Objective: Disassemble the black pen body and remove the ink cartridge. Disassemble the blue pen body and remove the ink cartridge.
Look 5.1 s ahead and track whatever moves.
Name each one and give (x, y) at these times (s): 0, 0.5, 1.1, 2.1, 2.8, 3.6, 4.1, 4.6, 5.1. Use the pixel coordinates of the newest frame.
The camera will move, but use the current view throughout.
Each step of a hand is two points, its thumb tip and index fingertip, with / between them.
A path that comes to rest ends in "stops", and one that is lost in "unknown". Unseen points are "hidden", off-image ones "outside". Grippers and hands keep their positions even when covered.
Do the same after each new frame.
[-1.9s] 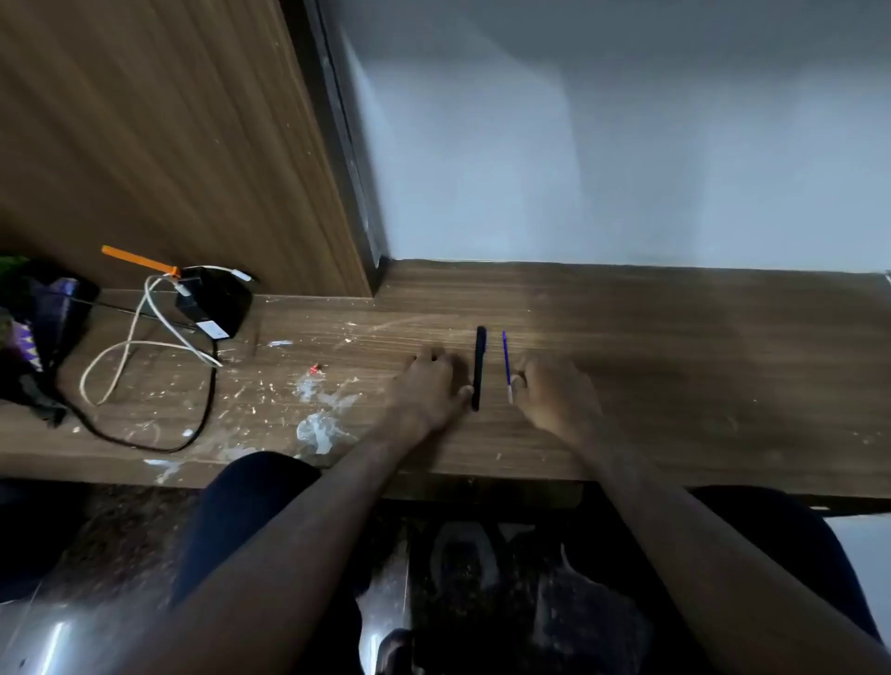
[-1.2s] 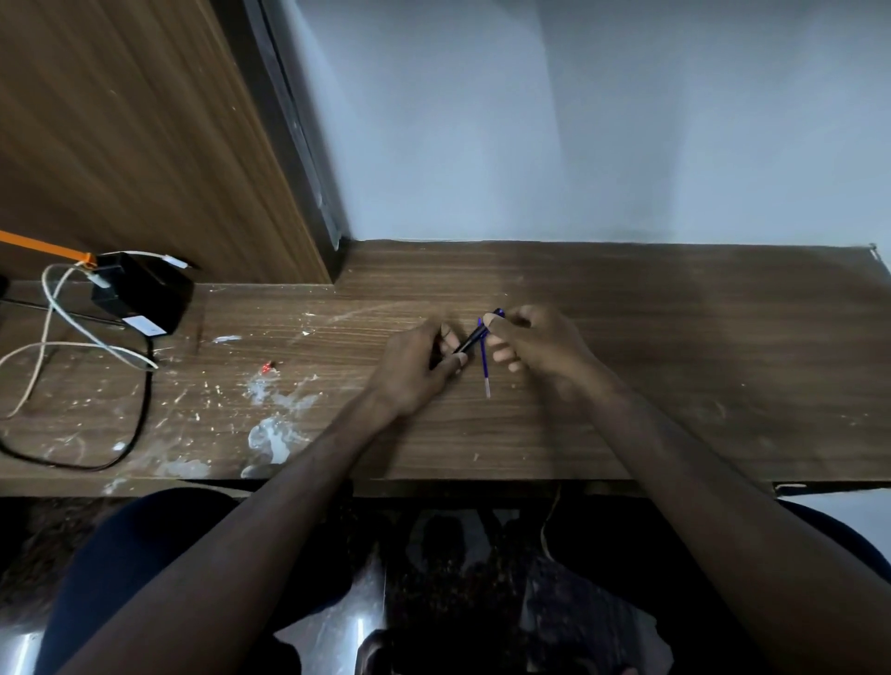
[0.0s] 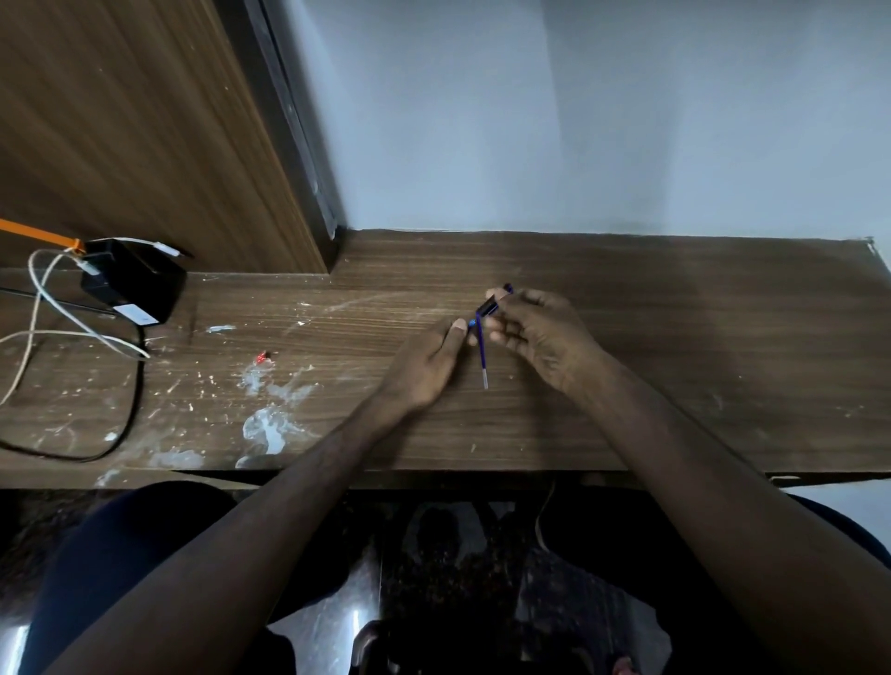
black pen barrel: hidden (449, 379) (480, 366) (486, 371) (478, 379) (478, 380) (485, 392) (486, 389) (498, 409)
dark pen cap with blue clip: (494, 301) (502, 356) hidden hidden hidden hidden hidden hidden (505, 361)
blue pen tip section: (472, 324) (452, 322) (457, 309) (458, 313) (458, 316) (458, 305) (414, 308) (421, 359) (432, 365)
left hand: (461, 323)/(468, 348) (461, 325)/(463, 342) (457, 313)/(471, 312) (461, 306)/(464, 311) (460, 309)/(465, 316) (465, 308)/(456, 306) (425, 309)/(414, 315) (439, 324)/(424, 337) (448, 305)/(444, 312)
right hand: (493, 295)/(487, 299) (498, 358)/(508, 360) (464, 344)/(455, 347) (458, 348)/(467, 344) (460, 366)/(469, 363) (461, 377)/(478, 368) (471, 390)/(485, 379) (470, 385)/(483, 374) (484, 408)/(498, 400)

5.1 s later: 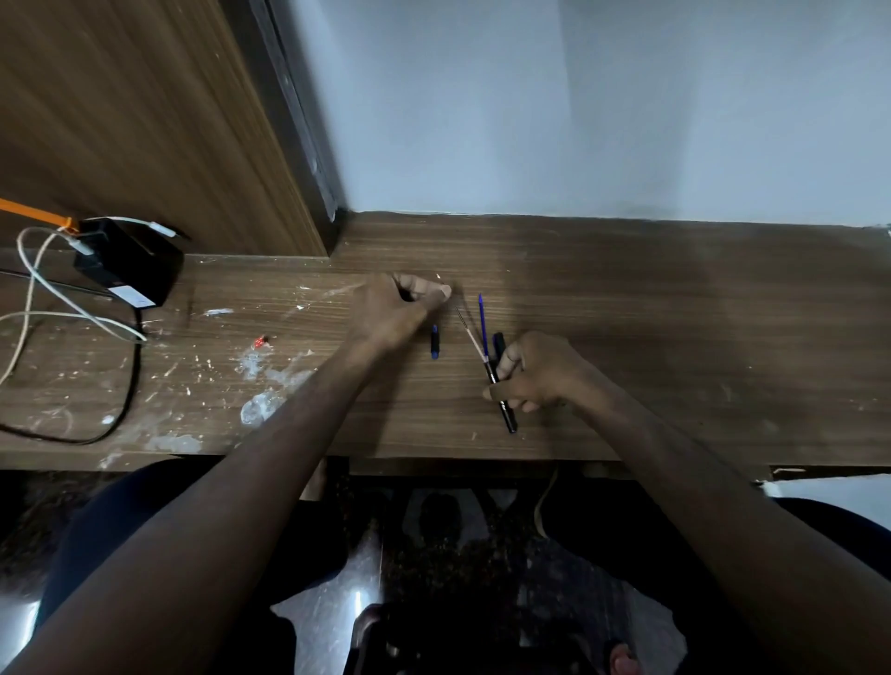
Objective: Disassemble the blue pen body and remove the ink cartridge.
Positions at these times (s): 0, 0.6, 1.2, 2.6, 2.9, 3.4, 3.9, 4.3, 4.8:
black pen barrel: (500, 397) (521, 395) (481, 341) (446, 318) (448, 317) (468, 312) (470, 319) (468, 326) (462, 304)
dark pen cap with blue clip: (500, 347) (500, 347) (500, 347) (500, 347) (500, 347) (500, 347) (500, 347) (500, 347) (518, 343)
black ink cartridge: (469, 330) (464, 353) (456, 363) stops
blue ink cartridge: (483, 328) (483, 328) (483, 328) (469, 332) (472, 311) (488, 287) (529, 253) (487, 280) (464, 252)
left hand: (450, 289)/(446, 297) (453, 311)/(438, 323) (482, 340)/(479, 334) (446, 322)/(437, 326) (449, 323)/(440, 326) (467, 319)/(465, 325) (467, 327)/(466, 327) (466, 331)/(467, 332) (459, 316)/(458, 310)
right hand: (486, 396)/(500, 388) (504, 393)/(524, 381) (483, 316)/(491, 330) (478, 353)/(494, 347) (488, 336)/(505, 354) (482, 318)/(489, 307) (513, 265)/(510, 275) (481, 295)/(481, 302) (513, 329)/(519, 320)

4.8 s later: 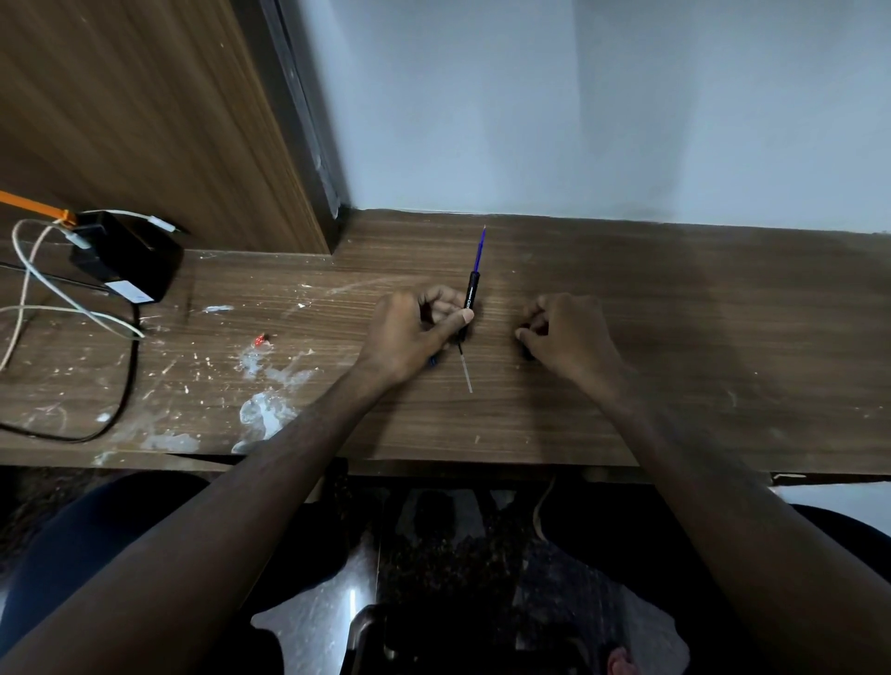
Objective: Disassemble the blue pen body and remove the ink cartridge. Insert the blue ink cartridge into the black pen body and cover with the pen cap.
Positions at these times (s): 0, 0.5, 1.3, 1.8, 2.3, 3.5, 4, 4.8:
black pen barrel: (468, 305) (470, 310) (397, 290) (398, 299) (444, 314) (453, 311) stops
dark pen cap with blue clip: (526, 347) (509, 322) (435, 218) stops
blue pen tip section: (430, 355) (430, 355) (430, 355) (421, 347) (505, 251) (481, 280) (473, 275) (469, 272)
blue ink cartridge: (479, 253) (493, 266) (410, 243) (410, 254) (471, 279) hidden hidden hidden
left hand: (464, 317)/(463, 311) (465, 322)/(465, 317) (397, 298)/(389, 301) (396, 309)/(390, 309) (435, 328)/(436, 323) (437, 326)/(430, 336) (443, 324)/(445, 332) (439, 323)/(444, 326)
right hand: (518, 331)/(524, 322) (516, 322)/(518, 308) (442, 344)/(442, 332) (426, 353)/(427, 344) (513, 256)/(516, 254) (474, 288)/(477, 285) (479, 270)/(474, 272) (482, 267)/(469, 262)

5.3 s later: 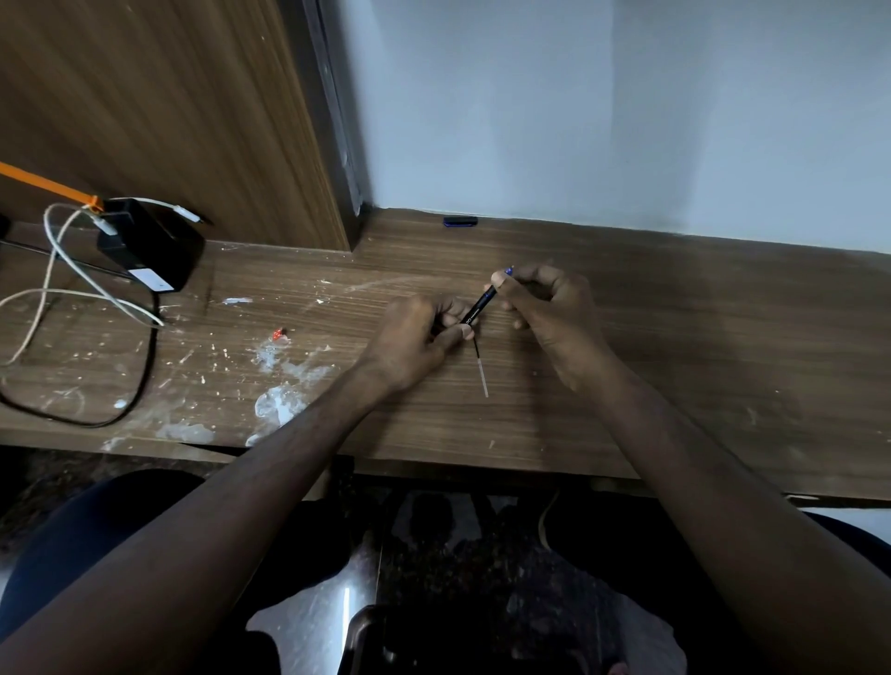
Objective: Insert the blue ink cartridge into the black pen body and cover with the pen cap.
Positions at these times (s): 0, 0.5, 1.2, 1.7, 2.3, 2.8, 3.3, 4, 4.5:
black pen barrel: (472, 315) (475, 313) (481, 317) (483, 320) (433, 287) (442, 292) (467, 315) (480, 322) (479, 321)
dark pen cap with blue clip: (459, 221) (459, 221) (459, 221) (459, 221) (456, 220) (467, 241) (542, 296) (506, 287) (499, 262)
blue pen tip section: (501, 280) (502, 282) (512, 283) (503, 287) (446, 251) (457, 256) (492, 280) hidden hidden
left hand: (464, 328)/(469, 331) (463, 330)/(469, 333) (470, 333)/(474, 336) (480, 334)/(476, 340) (429, 303)/(429, 302) (439, 307)/(436, 308) (467, 338)/(464, 332) (475, 340)/(475, 338) (487, 328)/(479, 326)
right hand: (500, 275)/(499, 283) (508, 269)/(512, 279) (504, 273)/(503, 284) (506, 269)/(500, 279) (468, 241)/(468, 222) (476, 243)/(478, 238) (539, 288)/(556, 282) (510, 273)/(525, 279) (473, 307)/(489, 297)

